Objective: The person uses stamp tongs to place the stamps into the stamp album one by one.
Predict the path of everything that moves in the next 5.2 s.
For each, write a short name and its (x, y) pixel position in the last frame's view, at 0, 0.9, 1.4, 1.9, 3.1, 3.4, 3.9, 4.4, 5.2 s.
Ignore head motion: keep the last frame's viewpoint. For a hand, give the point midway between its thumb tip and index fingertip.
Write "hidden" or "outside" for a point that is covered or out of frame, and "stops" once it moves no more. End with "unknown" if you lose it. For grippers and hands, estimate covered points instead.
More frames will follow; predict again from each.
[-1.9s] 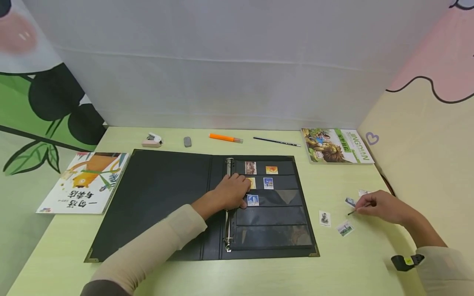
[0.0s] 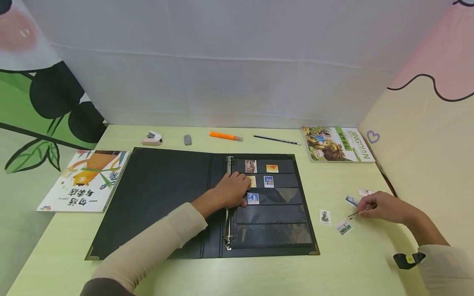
metal stamp tongs: (359, 211) (357, 217) (359, 207) (366, 219) (314, 171) (290, 179) (287, 187) (287, 188) (331, 196)
green and white landscape stamp: (344, 228) (350, 230) (350, 226) (350, 226) (297, 175) (277, 187) (276, 197) stops
right hand: (351, 213) (350, 219) (353, 209) (361, 219) (306, 172) (283, 180) (279, 187) (278, 188) (324, 197)

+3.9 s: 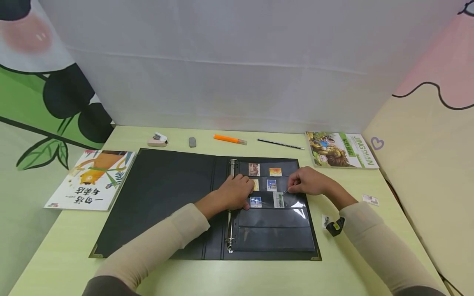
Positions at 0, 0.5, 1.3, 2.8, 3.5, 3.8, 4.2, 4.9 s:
metal stamp tongs: (290, 191) (290, 191) (334, 200) (340, 190) (283, 188) (272, 197) (277, 206) (277, 203)
black and white portrait stamp: (326, 221) (326, 221) (326, 221) (323, 191) (268, 193) (258, 205) (264, 218) (265, 218)
left hand: (244, 200) (244, 199) (245, 207) (244, 214) stops
right hand: (282, 190) (281, 191) (327, 201) (333, 191) (276, 189) (264, 198) (269, 207) (269, 204)

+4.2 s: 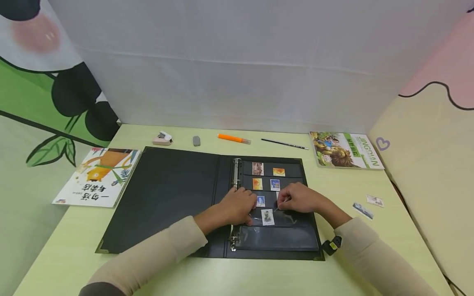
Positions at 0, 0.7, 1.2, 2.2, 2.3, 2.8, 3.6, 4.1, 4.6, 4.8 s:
metal stamp tongs: (280, 206) (280, 202) (279, 203) (335, 191) (341, 192) (388, 205) (387, 201) (356, 190) (314, 192) (307, 194)
pale pink and white stamp: (376, 201) (376, 201) (376, 201) (376, 201) (376, 201) (376, 201) (369, 194) (337, 187) (296, 200) (290, 202)
right hand: (272, 207) (272, 203) (271, 204) (328, 190) (333, 191) (384, 208) (379, 201) (349, 191) (306, 193) (300, 193)

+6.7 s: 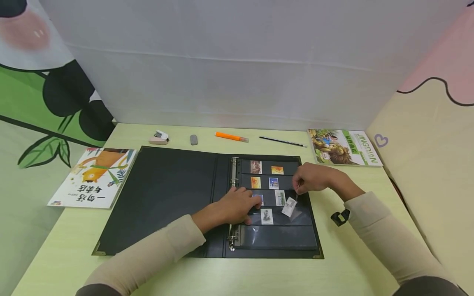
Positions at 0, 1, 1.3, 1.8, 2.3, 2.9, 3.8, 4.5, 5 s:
metal stamp tongs: (298, 192) (291, 198) (292, 198) (291, 200) (326, 190) (380, 204) (370, 208) (365, 204) (363, 199)
pale pink and white stamp: (290, 206) (283, 214) stops
long blue-grey stamp: (363, 208) (363, 208) (363, 208) (363, 208) (363, 208) (363, 208) (356, 210) (354, 213) (352, 209)
left hand: (249, 216) (249, 215) (249, 215) (250, 214) (245, 216) (246, 232) (246, 235) stops
right hand: (291, 192) (283, 197) (284, 198) (285, 198) (319, 189) (371, 203) (362, 207) (355, 204) (355, 198)

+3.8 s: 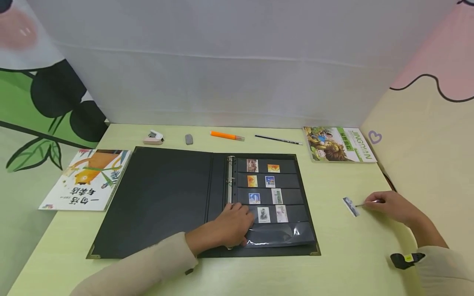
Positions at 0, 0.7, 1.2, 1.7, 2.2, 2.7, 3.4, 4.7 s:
metal stamp tongs: (365, 205) (360, 201) (358, 195) (321, 182) (277, 199) (276, 213) (276, 209) hidden
long blue-grey stamp: (351, 206) (349, 209) (347, 205) (311, 193) (271, 212) (271, 235) stops
right hand: (357, 203) (351, 200) (350, 195) (314, 182) (270, 199) (265, 218) (268, 210) unknown

